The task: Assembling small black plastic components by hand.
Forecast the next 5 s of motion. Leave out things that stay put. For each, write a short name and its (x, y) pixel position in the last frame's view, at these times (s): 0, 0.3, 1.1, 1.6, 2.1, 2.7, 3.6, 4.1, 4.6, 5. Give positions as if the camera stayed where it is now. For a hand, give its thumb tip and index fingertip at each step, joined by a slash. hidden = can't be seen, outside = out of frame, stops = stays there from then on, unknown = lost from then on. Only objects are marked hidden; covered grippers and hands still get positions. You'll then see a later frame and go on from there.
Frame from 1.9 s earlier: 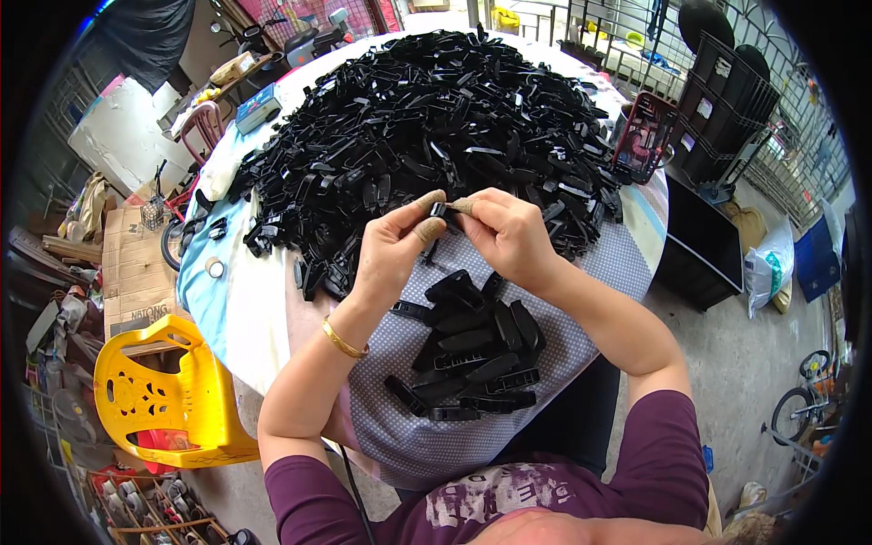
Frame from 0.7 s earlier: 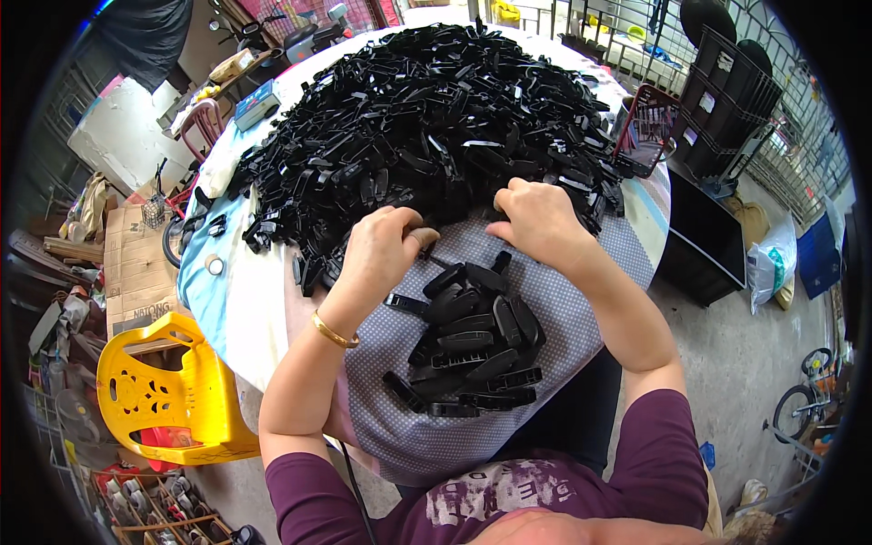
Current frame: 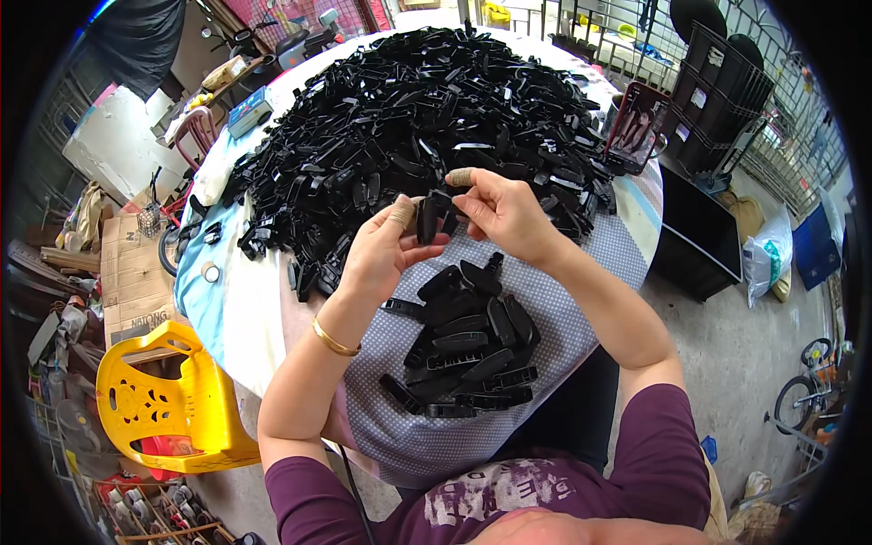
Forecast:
black plastic clip base: hidden (455, 238) hidden hidden (457, 239) (474, 257) (440, 213) (439, 211) (441, 227) (439, 226)
black plastic clip cover: hidden hidden hidden hidden hidden (534, 224) (450, 213) (451, 214) (448, 224) (446, 223)
left hand: (409, 207)/(426, 201) (415, 210)/(424, 194) (424, 215)/(432, 191) (465, 287)/(475, 248) (455, 253)/(458, 222) (465, 271)/(474, 241) (430, 227)/(433, 198) (432, 224)/(434, 194) (430, 225)/(436, 201) (425, 222)/(436, 201)
right hand: (457, 208)/(448, 183) (462, 202)/(449, 182) (432, 247)/(441, 230) (471, 203)/(464, 194) (518, 241)/(520, 221) (545, 236)/(529, 212) (452, 227)/(453, 208) (453, 231)/(451, 201) (433, 254)/(440, 228) (433, 251)/(445, 232)

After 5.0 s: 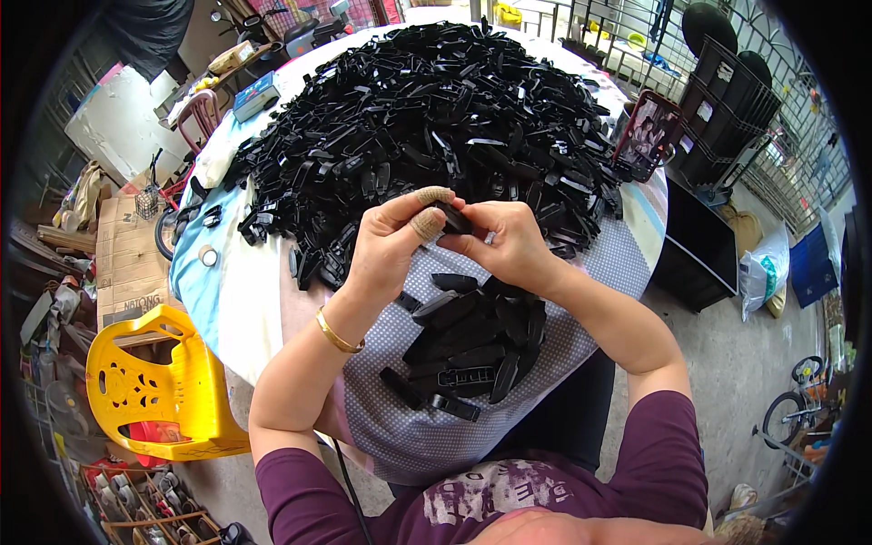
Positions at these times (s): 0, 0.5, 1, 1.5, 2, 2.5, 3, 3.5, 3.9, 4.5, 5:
black plastic clip base: (448, 221) (454, 237) (457, 238) hidden hidden hidden hidden hidden hidden hidden hidden
black plastic clip cover: (456, 218) (458, 237) (461, 236) hidden hidden hidden hidden hidden hidden hidden hidden
black plastic clip cover: hidden hidden hidden (512, 242) (468, 189) (466, 210) (455, 208) (466, 280) hidden hidden hidden
black plastic clip base: hidden hidden hidden hidden (445, 198) (446, 201) (447, 211) (462, 281) hidden hidden hidden
black plastic clip base: hidden hidden hidden hidden hidden hidden hidden hidden hidden (373, 209) (397, 214)
left hand: (435, 215)/(447, 196) (446, 226)/(440, 186) (456, 232)/(439, 177) (484, 284)/(494, 237) (443, 216)/(444, 193) (444, 214)/(446, 186) (432, 203)/(442, 183) (471, 299)/(484, 252) (383, 202)/(387, 191) (353, 201)/(361, 179) (391, 226)/(389, 197)
right hand: (441, 246)/(453, 227) (445, 253)/(449, 220) (459, 253)/(450, 204) (522, 250)/(510, 232) (470, 194)/(459, 178) (465, 200)/(452, 204) (447, 232)/(447, 218) (487, 178)/(479, 170) (457, 220)/(440, 208) (416, 267)/(403, 247) (418, 222)/(406, 226)

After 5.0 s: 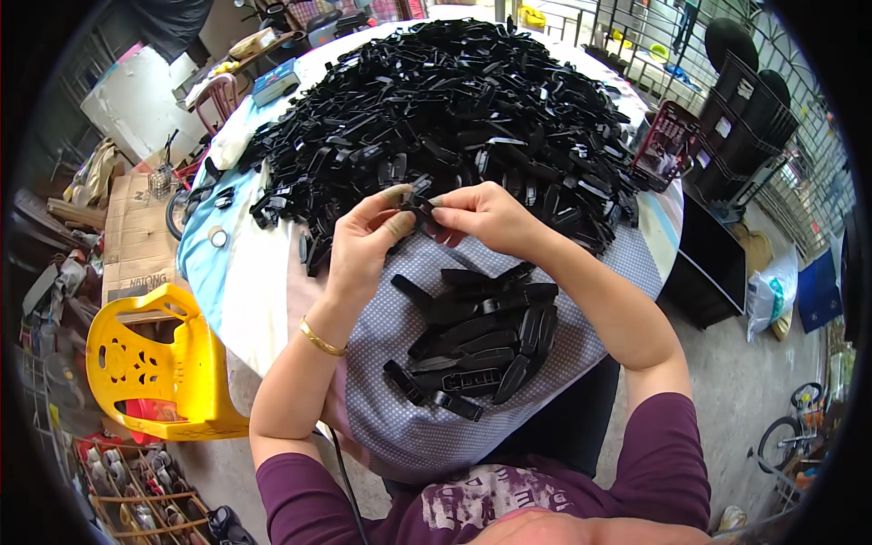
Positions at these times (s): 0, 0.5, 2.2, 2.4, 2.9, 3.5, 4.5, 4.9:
black plastic clip cover: hidden hidden hidden (451, 193) (434, 215) (426, 215) hidden hidden
left hand: (405, 217)/(404, 187) (405, 216)/(404, 185) (385, 248)/(391, 233) (382, 249)/(388, 236) (400, 215)/(406, 204) (402, 211)/(414, 191) (407, 246)/(416, 223) (390, 245)/(405, 225)
right hand: (433, 214)/(420, 217) (434, 199)/(420, 201) (449, 168)/(441, 147) (459, 187)/(441, 173) (436, 209)/(424, 196) (438, 214)/(429, 201) (502, 192)/(491, 168) (452, 185)/(455, 175)

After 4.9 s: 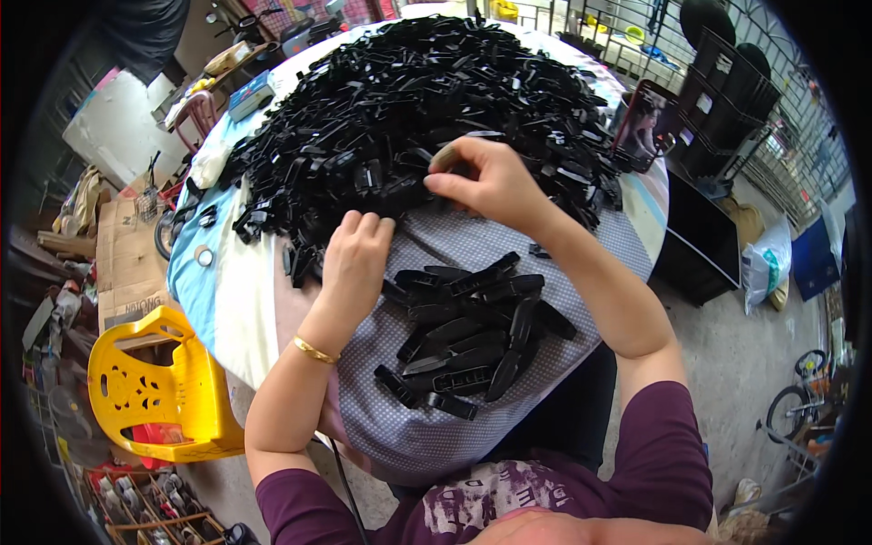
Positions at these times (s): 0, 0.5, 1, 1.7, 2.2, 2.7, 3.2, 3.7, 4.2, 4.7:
black plastic clip cover: (456, 170) (402, 205) (409, 221) (403, 225) hidden hidden hidden hidden hidden hidden
black plastic clip base: hidden hidden hidden hidden hidden (397, 226) (391, 211) (394, 215) (417, 234) (463, 299)
black plastic clip cover: hidden hidden hidden hidden hidden (446, 182) (411, 218) (405, 214) (424, 236) hidden
left hand: (374, 249)/(387, 227) (393, 233)/(381, 226) (392, 229)/(385, 200) (383, 224)/(393, 202) (430, 260)/(431, 235) (385, 237)/(391, 219) (395, 226)/(385, 203) (377, 213)/(382, 191) (411, 236)/(415, 209) (429, 240)/(434, 212)
right hand: (429, 184)/(432, 174) (406, 211)/(396, 205) (411, 217)/(400, 215) (399, 253)/(403, 241) (486, 158)/(497, 139) (426, 182)/(429, 174) (408, 209)/(405, 216) (401, 225)/(406, 215) (435, 229)/(431, 204) (464, 197)/(466, 185)

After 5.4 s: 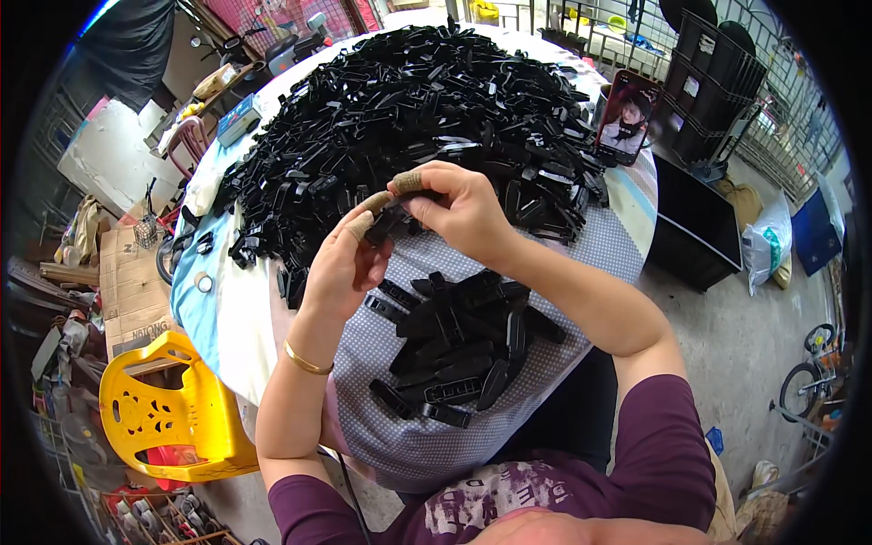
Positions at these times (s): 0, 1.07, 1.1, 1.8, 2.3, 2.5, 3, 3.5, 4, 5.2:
black plastic clip cover: (413, 199) (395, 210) (395, 210) (394, 219) hidden hidden hidden hidden hidden hidden
black plastic clip cover: hidden hidden hidden hidden hidden hidden (461, 138) (405, 207) (396, 203) hidden
left hand: (361, 214)/(380, 197) (377, 222)/(374, 197) (378, 222)/(374, 198) (373, 223)/(376, 201) (410, 251)/(405, 211) (446, 277)/(453, 245) (408, 225)/(414, 203) (391, 218)/(391, 202) (381, 217)/(377, 190) (397, 258)/(397, 242)
right hand: (408, 205)/(393, 189) (403, 222)/(390, 195) (403, 222)/(389, 197) (395, 237)/(397, 209) (428, 169)/(427, 149) (458, 156)/(458, 138) (464, 143)/(455, 124) (410, 221)/(405, 201) (406, 217)/(393, 184) (443, 244)/(431, 236)

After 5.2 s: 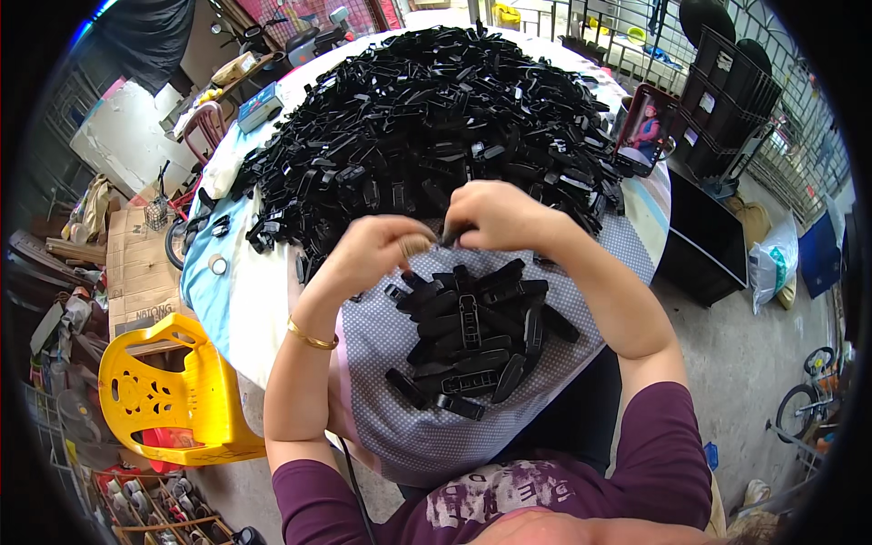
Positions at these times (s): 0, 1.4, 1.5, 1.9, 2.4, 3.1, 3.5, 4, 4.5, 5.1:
black plastic clip base: hidden (405, 204) (416, 195) (409, 196) (421, 209) hidden hidden (464, 327) stops
black plastic clip cover: (448, 236) (422, 192) (432, 184) (427, 194) (435, 212) hidden hidden hidden hidden hidden
black plastic clip base: hidden hidden hidden hidden hidden hidden hidden (436, 213) (416, 197) (418, 209)
black plastic clip cover: hidden hidden hidden hidden hidden hidden (460, 199) (431, 190) (434, 201) (427, 206)
left hand: (421, 251)/(421, 235) (388, 193)/(403, 185) (408, 201)/(415, 177) (411, 209)/(413, 187) (410, 207)/(407, 183) (433, 232)/(418, 184) (469, 261)/(467, 237) (442, 226)/(438, 197) (421, 209)/(414, 180) (409, 204)/(414, 184)
right hand: (465, 240)/(454, 231) (428, 205)/(420, 180) (438, 197)/(430, 174) (429, 209)/(422, 182) (419, 225)/(421, 195) (458, 188)/(460, 180) (469, 208)/(470, 192) (440, 183)/(438, 180) (433, 193)/(424, 193) (418, 231)/(424, 219)

